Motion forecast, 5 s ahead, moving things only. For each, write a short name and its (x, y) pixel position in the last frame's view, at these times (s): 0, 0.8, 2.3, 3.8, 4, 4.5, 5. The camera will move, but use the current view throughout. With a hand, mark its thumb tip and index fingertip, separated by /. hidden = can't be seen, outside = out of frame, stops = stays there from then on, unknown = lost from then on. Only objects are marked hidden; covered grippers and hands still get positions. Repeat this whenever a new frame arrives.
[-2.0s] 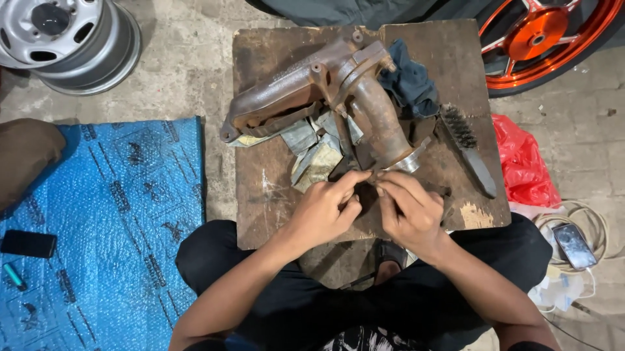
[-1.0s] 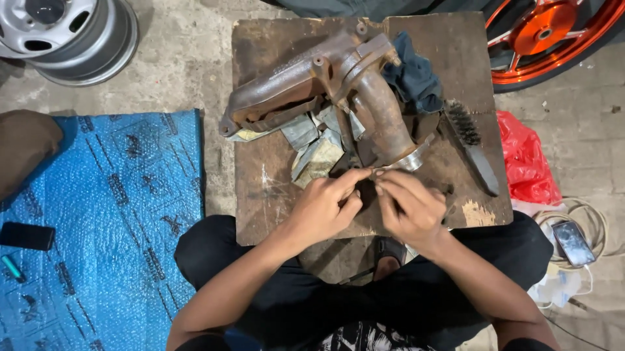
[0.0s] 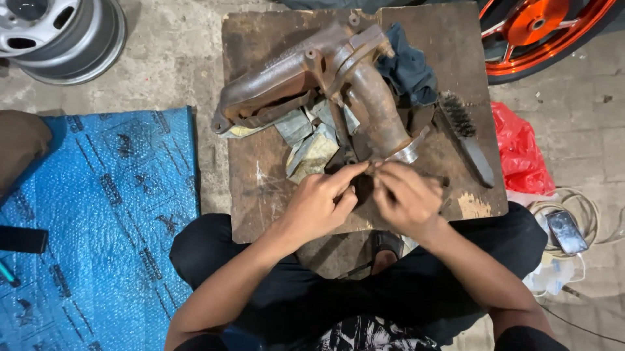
left hand: (347, 189)/(370, 166) (349, 190)/(371, 165) (357, 194)/(369, 172) (366, 182)/(371, 170) stops

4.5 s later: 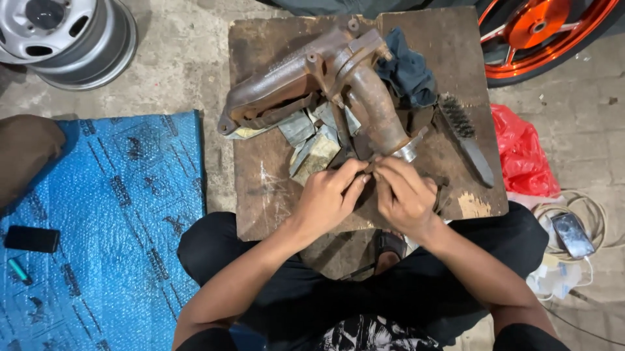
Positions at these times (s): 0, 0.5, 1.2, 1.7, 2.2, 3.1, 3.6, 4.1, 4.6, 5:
small piece of sandpaper: (371, 166) (370, 166) (369, 166) (371, 168) (368, 164) (371, 168) (369, 166) (383, 177) (380, 176) (373, 180)
left hand: (363, 180)/(369, 171) (361, 181)/(369, 171) (362, 192)/(367, 172) (360, 193)/(369, 170) (360, 192)/(368, 171) (361, 195)/(370, 171) (363, 197)/(369, 172) (358, 188)/(364, 171) (360, 208)/(372, 201) (353, 218)/(365, 204)
right hand: (376, 165)/(373, 168) (374, 167)/(373, 169) (373, 160)/(372, 163) (374, 174)/(372, 179) (372, 158)/(369, 160) (373, 173)/(371, 178) (374, 162)/(371, 167) (397, 181)/(391, 181) (388, 180)/(386, 178) (379, 192)/(373, 189)

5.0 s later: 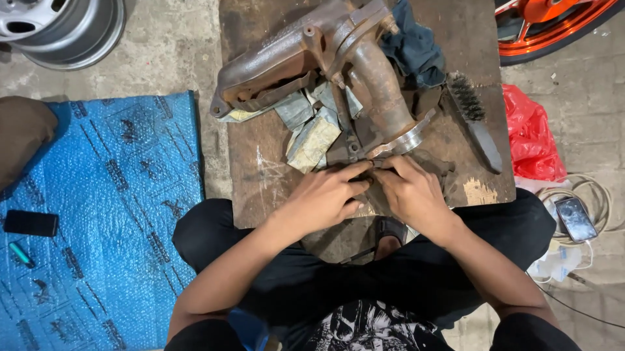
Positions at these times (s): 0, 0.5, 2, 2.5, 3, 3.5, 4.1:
left hand: (355, 205)/(367, 190) (346, 203)/(366, 191) (352, 201)/(357, 196) (346, 205)/(360, 193) (347, 206)/(360, 193) (345, 205)/(360, 192) (346, 207)/(353, 200)
right hand: (382, 177)/(376, 173) (392, 190)/(391, 190) (378, 180)/(373, 179) (392, 193)/(388, 195) (375, 177)/(371, 178) (388, 191)/(389, 194) (377, 182)/(377, 186)

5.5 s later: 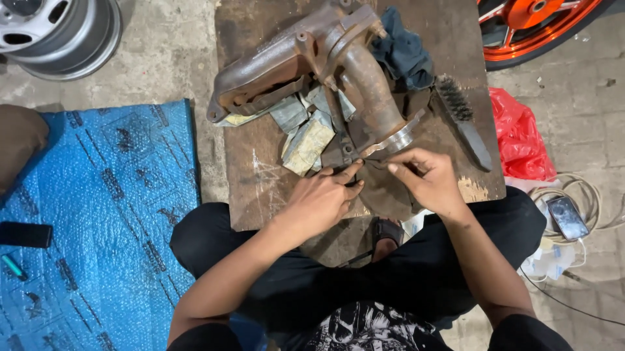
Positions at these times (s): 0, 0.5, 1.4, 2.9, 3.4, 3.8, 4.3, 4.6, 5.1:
small piece of sandpaper: (376, 163) (372, 167) (368, 167) (365, 166) (369, 167) (371, 168) (364, 152) (363, 144) (373, 141)
left hand: (342, 207)/(356, 192) (342, 207)/(355, 194) (342, 203)/(354, 192) (343, 206)/(356, 195) (344, 207)/(355, 197) (343, 206)/(354, 198) (345, 203)/(350, 201) (352, 174)/(357, 169) (362, 175)/(357, 179)
right hand: (389, 167)/(387, 165) (374, 187)/(373, 190) (375, 184)/(372, 188) (370, 181)/(366, 182) (379, 180)/(376, 181) (383, 189)/(380, 191) (374, 158)/(369, 162) (374, 158)/(372, 162) (383, 157)/(382, 162)

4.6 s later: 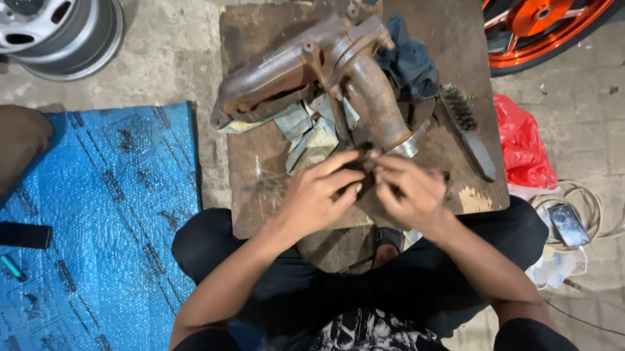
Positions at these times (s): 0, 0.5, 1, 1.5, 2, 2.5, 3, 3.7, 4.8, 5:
left hand: (358, 187)/(362, 181) (369, 189)/(363, 193) (372, 190)/(365, 187) (369, 198)/(358, 193) (367, 198)/(358, 195) stops
right hand: (379, 170)/(377, 174) (389, 169)/(387, 174) (383, 162)/(384, 169) (382, 162)/(382, 169) (376, 171)/(376, 173) (374, 169)/(374, 175) (381, 160)/(384, 162) (378, 164)/(380, 169) (381, 157)/(379, 161) (376, 169)/(373, 174)

